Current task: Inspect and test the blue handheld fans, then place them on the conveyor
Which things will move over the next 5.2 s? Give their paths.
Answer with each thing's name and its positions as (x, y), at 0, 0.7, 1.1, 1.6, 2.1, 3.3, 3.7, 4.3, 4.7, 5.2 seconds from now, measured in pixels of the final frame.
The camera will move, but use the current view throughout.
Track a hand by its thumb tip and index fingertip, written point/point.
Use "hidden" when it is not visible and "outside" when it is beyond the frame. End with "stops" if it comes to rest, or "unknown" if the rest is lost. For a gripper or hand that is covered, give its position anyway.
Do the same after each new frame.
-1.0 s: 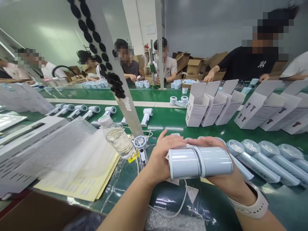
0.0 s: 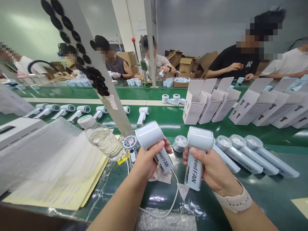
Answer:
light blue handheld fan: (155, 145) (164, 158) (161, 155) (167, 151) (189, 174) (171, 150) (199, 145) (295, 134) outside hidden
light blue handheld fan: (197, 156) (187, 173) (188, 163) (193, 158) (192, 144) (182, 162) (184, 158) (290, 152) outside hidden
light blue handheld fan: (142, 116) (142, 116) (142, 116) (142, 116) (142, 116) (142, 116) (142, 116) (142, 116) (142, 116) (150, 115)
left hand: (166, 143)/(166, 142) (157, 148)/(181, 142) (160, 155)/(174, 137) (178, 161)/(171, 131) (196, 205)/(195, 160) (166, 158)/(168, 133) (159, 139)/(156, 128) (165, 136)/(160, 129) (171, 142)/(171, 136) (164, 143)/(163, 136)
right hand: (189, 150)/(188, 146) (181, 157)/(175, 153) (200, 145)/(181, 146) (205, 134)/(185, 140) (201, 135)/(185, 139) (175, 167)/(186, 133) (198, 142)/(180, 138) (280, 141)/outside outside (155, 122)/(156, 120)

